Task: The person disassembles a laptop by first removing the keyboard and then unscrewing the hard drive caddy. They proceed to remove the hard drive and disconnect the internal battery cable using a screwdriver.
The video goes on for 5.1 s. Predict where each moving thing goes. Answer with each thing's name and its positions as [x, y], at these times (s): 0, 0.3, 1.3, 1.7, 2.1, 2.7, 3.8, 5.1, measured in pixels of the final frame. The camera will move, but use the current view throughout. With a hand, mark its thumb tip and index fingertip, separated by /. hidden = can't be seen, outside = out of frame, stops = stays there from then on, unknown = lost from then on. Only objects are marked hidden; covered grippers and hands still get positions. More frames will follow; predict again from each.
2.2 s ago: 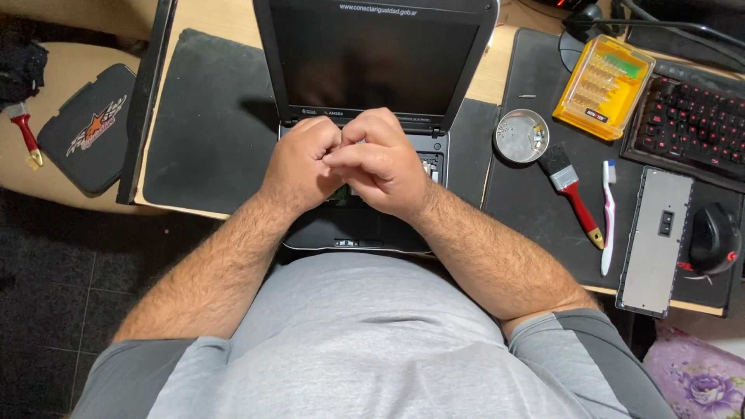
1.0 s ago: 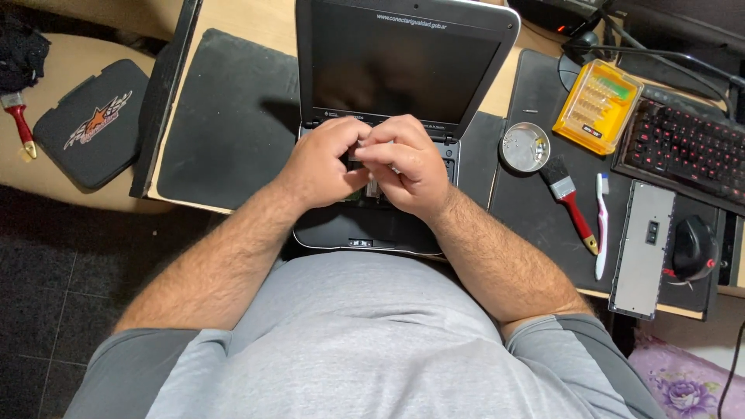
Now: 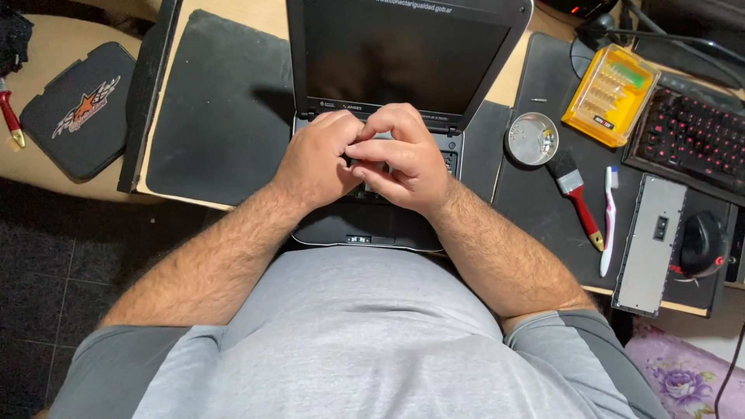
orange-handled screwdriver: hidden hidden hidden hidden [372, 150] [389, 140] [376, 143] [362, 141]
left hand: [370, 164]/[361, 152] [365, 165]/[357, 158] [362, 159]/[357, 154] [358, 160]/[355, 161] [362, 159]/[348, 148] [351, 165]/[355, 147] [347, 161]/[350, 152] [308, 121]/[301, 93]
right hand: [353, 168]/[347, 152] [352, 164]/[350, 162] [358, 153]/[349, 151] [362, 147]/[353, 152] [368, 149]/[357, 139] [390, 137]/[389, 122] [373, 142]/[368, 132] [382, 147]/[367, 136]

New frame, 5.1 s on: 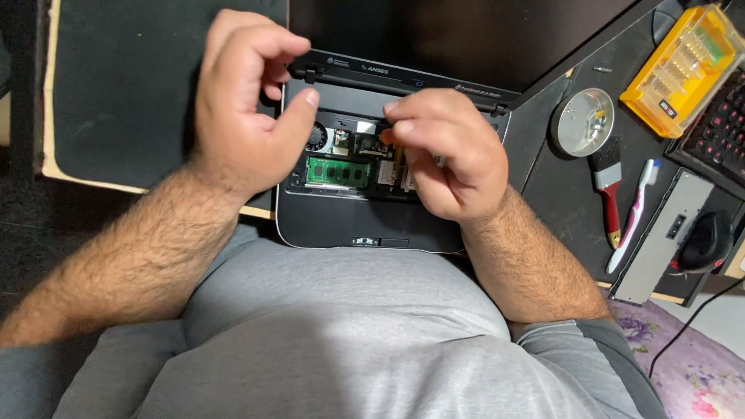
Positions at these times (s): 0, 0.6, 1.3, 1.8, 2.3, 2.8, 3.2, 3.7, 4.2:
orange-handled screwdriver: [388, 136] [392, 134] [393, 135] [392, 135] [398, 138] [370, 146] [306, 112] [306, 118] [307, 118]
left hand: [304, 92]/[297, 51] [306, 95]/[279, 32] [304, 98]/[280, 32] [281, 78]/[280, 29] [268, 70]/[274, 24] [258, 73]/[280, 29] [261, 79]/[283, 57] [269, 83]/[289, 64] [309, 116]/[320, 104]
right hand: [412, 144]/[397, 134] [406, 144]/[411, 129] [396, 135]/[407, 122] [410, 138]/[407, 126] [419, 144]/[418, 135] [385, 158]/[393, 144] [318, 111]/[315, 104] [308, 116]/[307, 99] [311, 108]/[280, 87]

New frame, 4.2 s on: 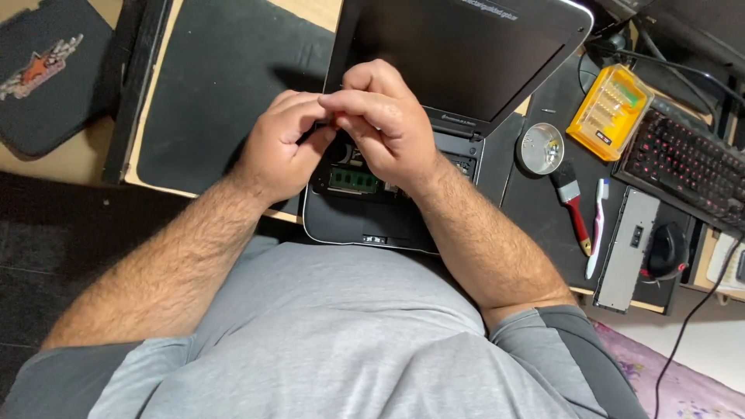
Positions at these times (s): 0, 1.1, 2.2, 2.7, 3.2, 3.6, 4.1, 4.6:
orange-handled screwdriver: [338, 119] hidden hidden [300, 123] [329, 120] [347, 116] stops
left hand: [332, 129]/[340, 120] [348, 120]/[338, 124] [346, 129]/[338, 123] [334, 121]/[318, 120] [340, 128]/[326, 125] [356, 124]/[346, 119] [347, 127]/[341, 123] [338, 130]/[339, 127]
right hand: [340, 112]/[322, 97] [355, 118]/[329, 105] [352, 123]/[328, 109] [327, 147]/[320, 119] [326, 131]/[320, 110] [358, 115]/[338, 91] [357, 123]/[335, 107] [357, 120]/[336, 102]

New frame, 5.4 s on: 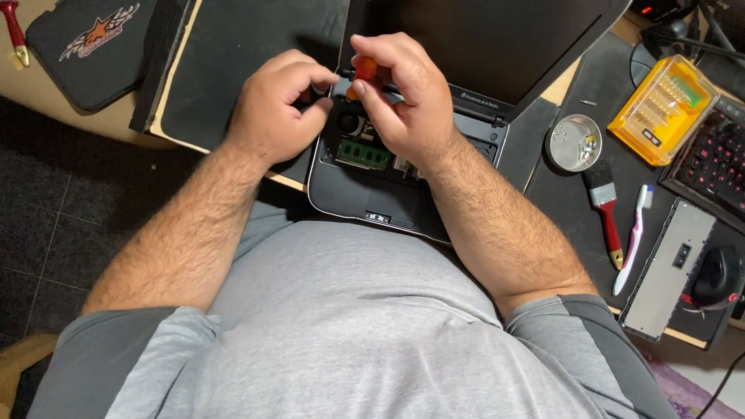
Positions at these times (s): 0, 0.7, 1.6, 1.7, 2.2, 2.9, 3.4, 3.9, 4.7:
orange-handled screwdriver: [362, 74] [360, 77] hidden hidden hidden hidden [642, 138] [334, 147] [329, 153]
left hand: [326, 101]/[336, 83] [332, 107]/[338, 89] [333, 103]/[328, 112] [330, 112]/[325, 120] [334, 125]/[322, 131] [336, 118]/[336, 116] [328, 99]/[327, 104] [319, 143]/[325, 127] [335, 160]/[328, 140]
right hand: [357, 78]/[357, 42] [359, 79]/[350, 54] [357, 116]/[344, 105] [338, 120]/[334, 114] [336, 122]/[332, 124] [587, 140]/[587, 139] [633, 140]/[657, 107] [335, 141]/[324, 136] [326, 153]/[318, 139]

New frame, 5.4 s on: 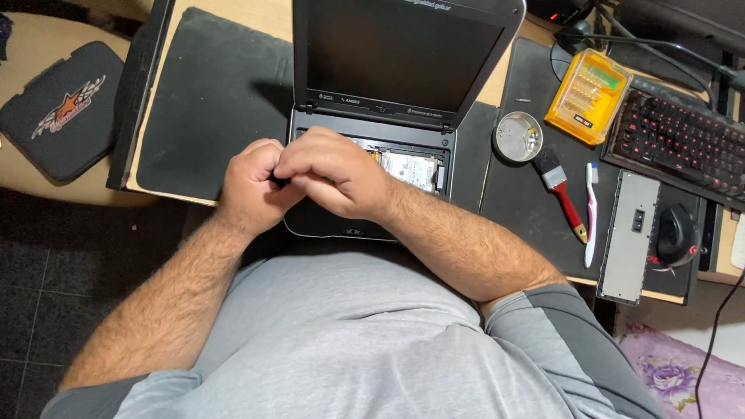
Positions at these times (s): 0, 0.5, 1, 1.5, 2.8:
left hand: [315, 178]/[285, 182] [309, 180]/[297, 183] [312, 181]/[297, 178] [316, 181]/[300, 181] [309, 181]/[292, 184]
right hand: [287, 185]/[272, 173] [303, 169]/[274, 174] [292, 175]/[270, 173] [288, 187]/[274, 180] [290, 183]/[267, 171]

